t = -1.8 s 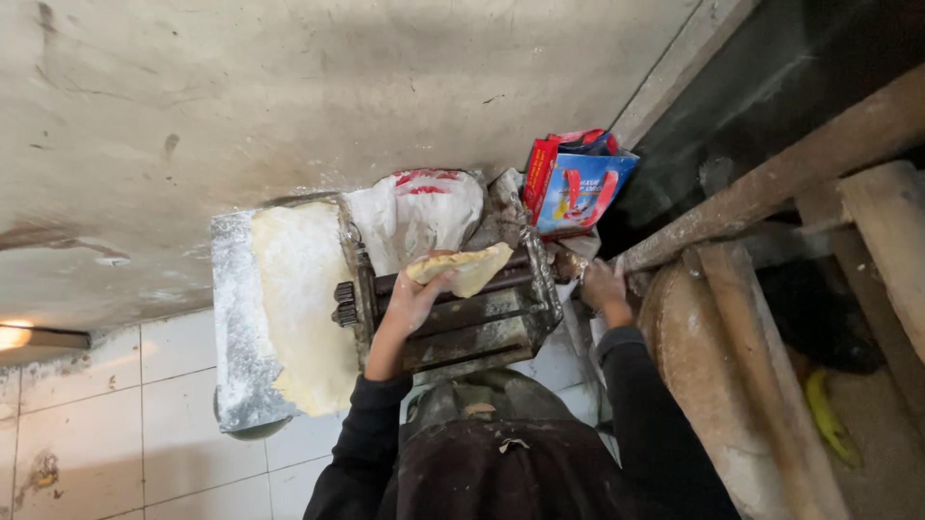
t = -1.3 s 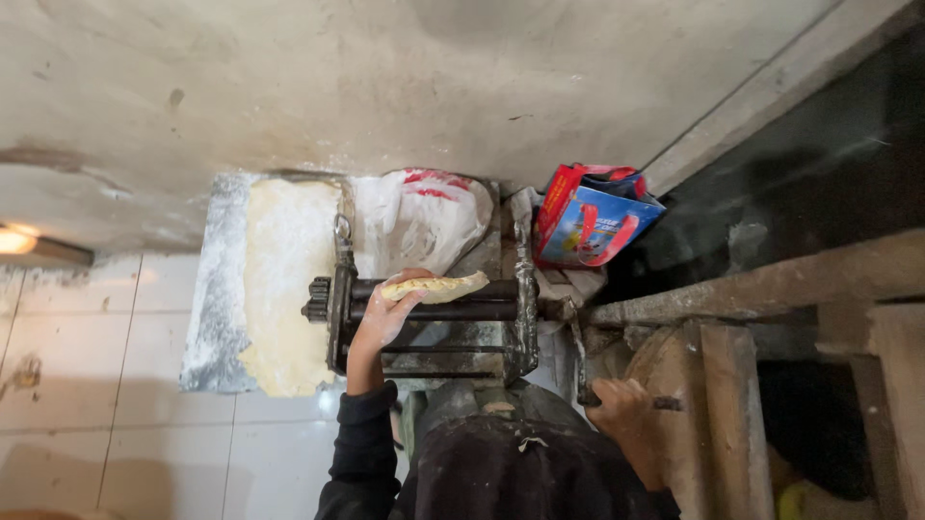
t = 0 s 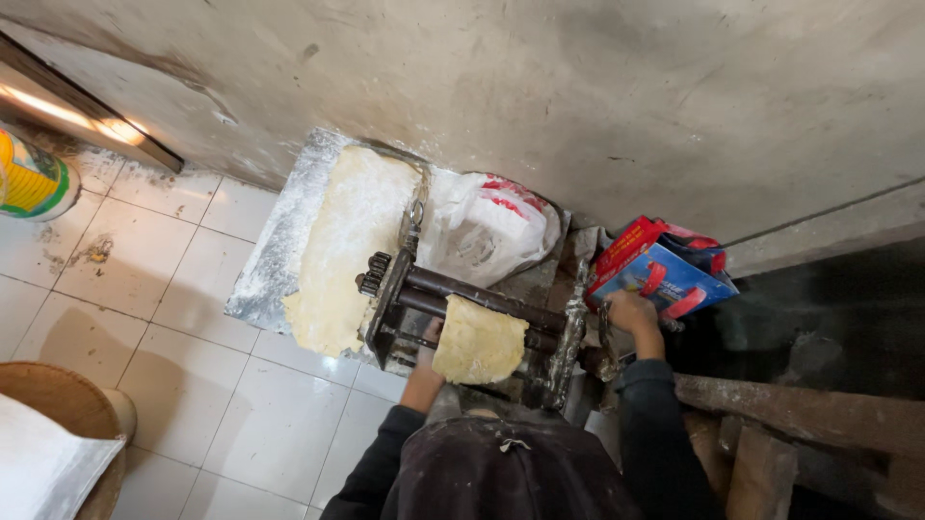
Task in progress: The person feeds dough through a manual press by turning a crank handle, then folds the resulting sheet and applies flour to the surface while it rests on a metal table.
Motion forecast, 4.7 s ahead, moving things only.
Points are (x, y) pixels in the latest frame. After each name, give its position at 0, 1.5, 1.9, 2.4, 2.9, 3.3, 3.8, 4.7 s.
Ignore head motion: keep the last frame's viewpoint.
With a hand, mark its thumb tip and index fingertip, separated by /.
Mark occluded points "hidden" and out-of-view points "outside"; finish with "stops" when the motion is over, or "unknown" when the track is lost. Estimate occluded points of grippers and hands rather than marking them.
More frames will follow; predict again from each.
pale yellow dough piece: (478, 344) (484, 345) (484, 344) (485, 339) (482, 347) (478, 353) (474, 367) (473, 356)
metal crank handle: (624, 308) (607, 437) (709, 406) (612, 333) (680, 459) (640, 299) (686, 468) (709, 439)
left hand: (454, 357)/(445, 324) (465, 374)/(472, 357) (465, 372)/(476, 356) (447, 346)/(469, 332) (443, 361)/(466, 351) (443, 379)/(466, 368) (435, 405)/(456, 393) (418, 368)/(409, 368)
right hand: (607, 303)/(603, 302) (574, 433)/(598, 440) (668, 368)/(678, 377) (590, 334)/(595, 337) (638, 420)/(652, 436) (622, 295)/(616, 294) (639, 439)/(650, 450) (668, 398)/(668, 412)

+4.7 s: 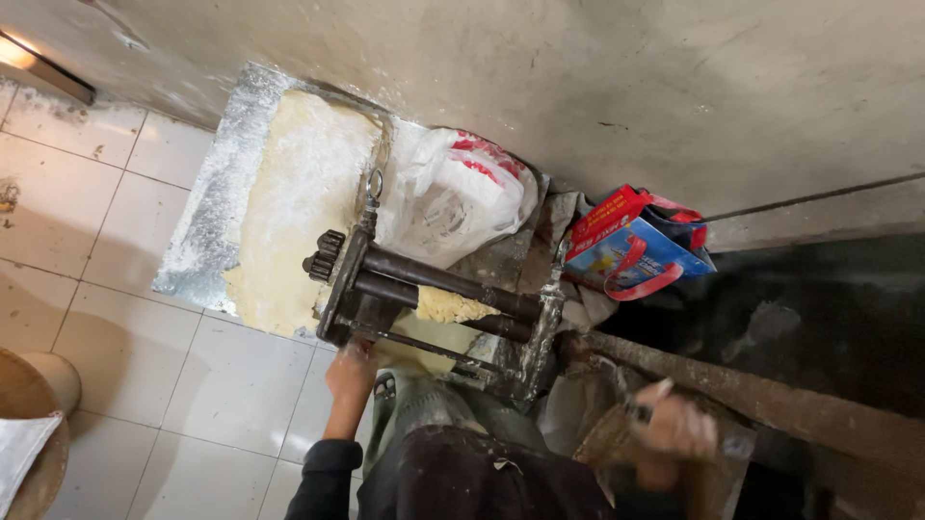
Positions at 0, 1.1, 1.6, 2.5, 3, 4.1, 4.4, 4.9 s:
pale yellow dough piece: (434, 332) (426, 328) (428, 341) (434, 337) (425, 354) (98, 336) (90, 90) (286, 206)
metal crank handle: (673, 425) (599, 452) (643, 269) (685, 317) (558, 406) (590, 279) stops
left hand: (374, 347)/(364, 346) (407, 292)/(410, 285) (417, 303)/(425, 299) (420, 338)/(431, 333) (442, 341)/(446, 348) (70, 307)/(142, 279) (29, 64)/(90, 77) (239, 235)/(242, 241)
right hand: (636, 385)/(634, 398) (560, 441)/(582, 444) (617, 267)/(614, 264) (654, 295)/(657, 302) (532, 388)/(543, 374) (149, 328)/(153, 309) (125, 118)/(141, 81) (274, 267)/(291, 261)

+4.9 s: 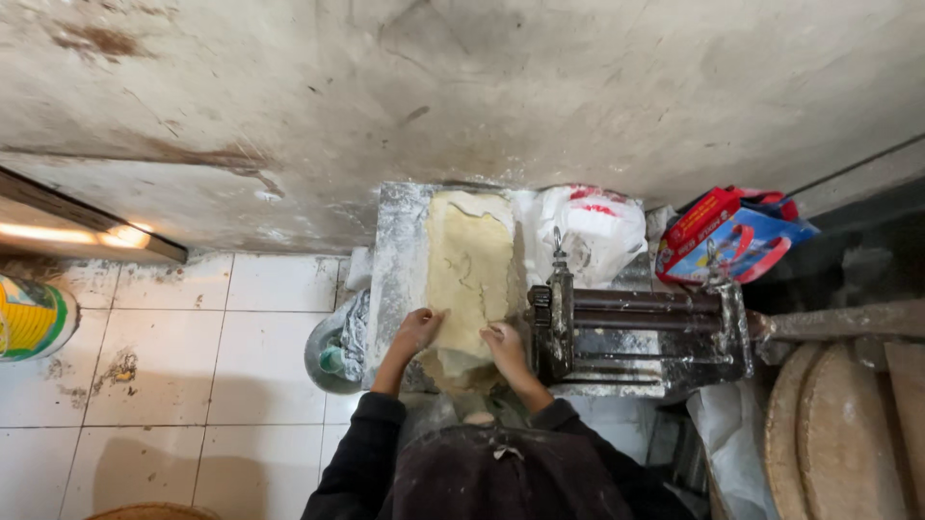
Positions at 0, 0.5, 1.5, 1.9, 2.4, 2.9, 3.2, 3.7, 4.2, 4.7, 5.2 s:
pale yellow dough piece: (471, 282) (472, 275) (468, 266) (465, 275) (469, 278) (473, 285) (473, 283) (457, 327) (549, 314) (667, 285) (660, 277)
metal crank handle: (726, 263) (726, 263) (726, 263) (726, 263) (726, 263) (726, 263) (726, 263) (726, 263) (732, 303) (738, 343) (839, 402)
left hand: (441, 316)/(435, 322) (459, 291)/(448, 282) (453, 239)/(449, 220) (467, 244)/(470, 221) (455, 312)/(459, 283) (440, 319)/(434, 325) (444, 322)/(437, 327) (444, 354)/(456, 339) (516, 295)/(547, 289) (650, 257)/(666, 256) (654, 268)/(661, 260)
right hand: (481, 332)/(486, 325) (477, 314)/(489, 297) (463, 293)/(476, 266) (455, 286)/(471, 255) (457, 320)/(463, 295) (459, 364)/(457, 355) (463, 340)/(443, 341) (463, 331)/(458, 320) (618, 369)/(605, 362) (736, 354)/(740, 340) (801, 387)/(811, 397)

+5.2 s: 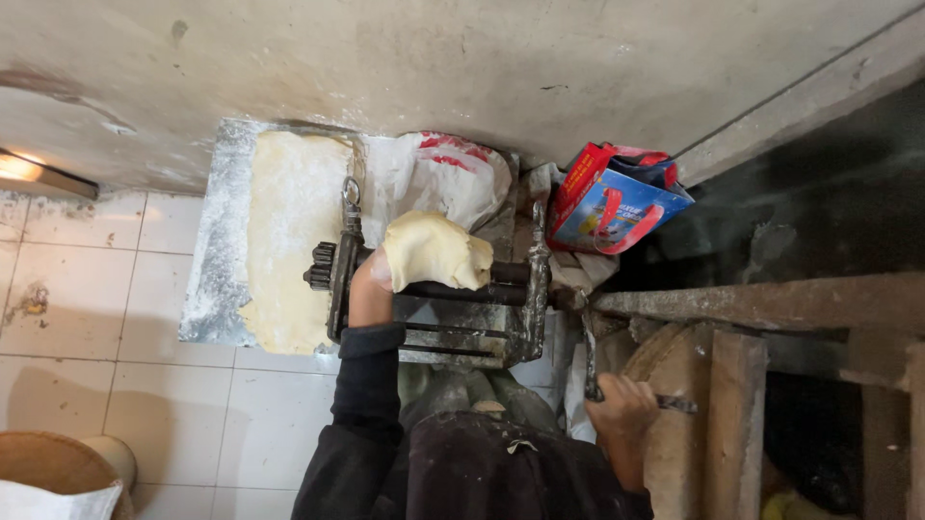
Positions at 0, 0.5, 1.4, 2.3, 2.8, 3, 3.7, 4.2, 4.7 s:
pale yellow dough piece: (435, 251) (431, 280) (439, 311) (443, 324) (451, 330) (443, 322) (443, 326) (433, 326) (430, 345)
metal crank handle: (630, 397) (655, 239) (588, 275) (667, 254) (589, 376) (660, 355) (640, 392) (587, 294) (682, 294)
left hand: (422, 242)/(444, 233) (430, 291)/(429, 284) (399, 316)/(400, 297) (404, 330)/(409, 319) (432, 356)/(435, 345) (412, 319)/(431, 312) (421, 361)/(437, 357) (422, 383)/(430, 378) (412, 388)/(420, 385)
right hand: (594, 379)/(603, 390) (619, 223)/(623, 231) (559, 273)/(565, 273) (634, 243)/(640, 249) (561, 376)/(588, 384) (627, 342)/(639, 352) (598, 382)/(615, 380) (559, 294)/(563, 292) (649, 264)/(656, 280)

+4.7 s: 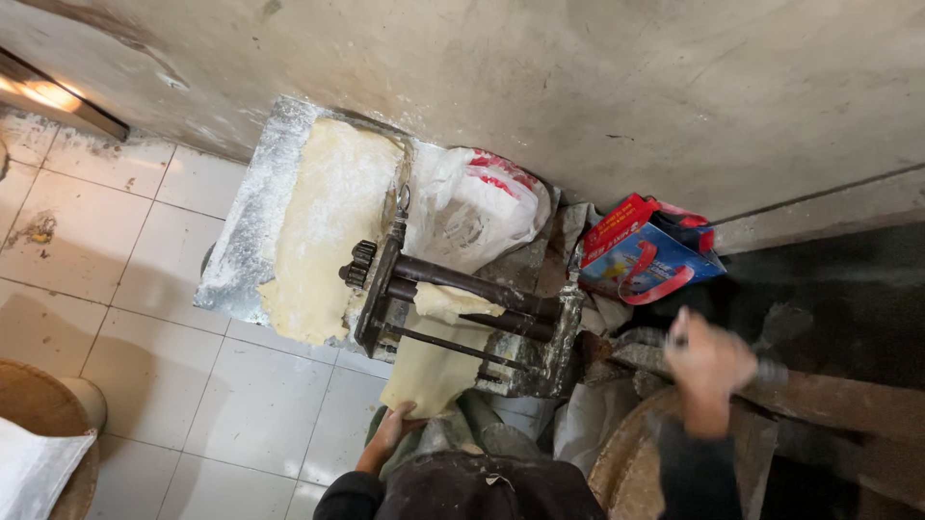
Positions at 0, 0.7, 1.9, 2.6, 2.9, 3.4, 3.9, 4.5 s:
pale yellow dough piece: (438, 354) (424, 362) (429, 370) (246, 381) (321, 221) (335, 228) (336, 236) (340, 229)
metal crank handle: (713, 358) (653, 462) (593, 276) stops
left hand: (413, 395)/(420, 392) (392, 400)/(395, 399) (403, 383)/(414, 388) (191, 368)/(213, 363) (298, 238)/(295, 211) (267, 280)/(258, 266) (266, 285)/(262, 281) (279, 288)/(277, 300)
right hand: (681, 320)/(685, 337) (605, 433)/(625, 433) (502, 374)/(509, 366) (227, 420)/(236, 406) (347, 170)/(360, 160) (376, 162)/(389, 144) (375, 143)/(388, 140) (465, 200)/(467, 195)

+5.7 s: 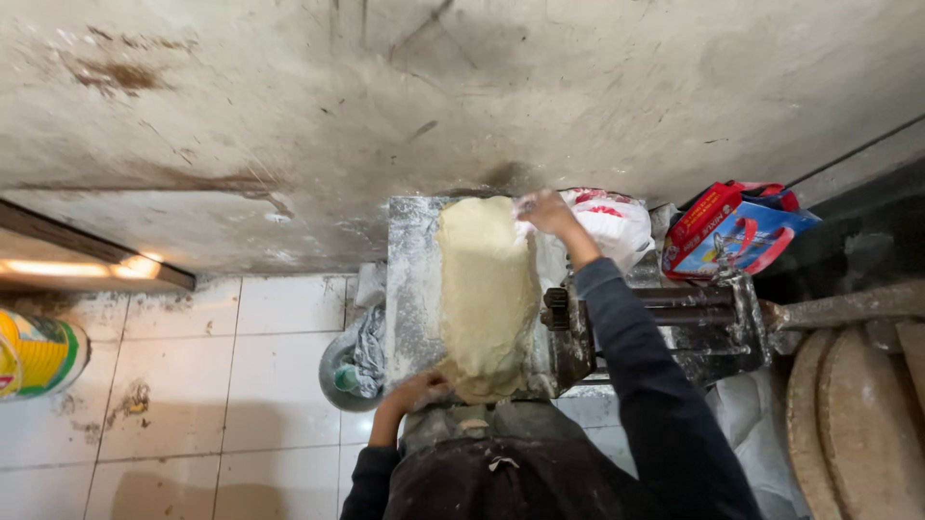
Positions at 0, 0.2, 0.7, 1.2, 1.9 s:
left hand: (446, 388)/(442, 385) (411, 399)/(409, 400) (385, 376)/(389, 373) (394, 336)/(397, 333) (397, 352)/(401, 349)
right hand: (518, 213)/(516, 209) (500, 247)/(496, 234) (460, 288)/(479, 267) (465, 250)/(482, 229) (474, 337)/(482, 316)

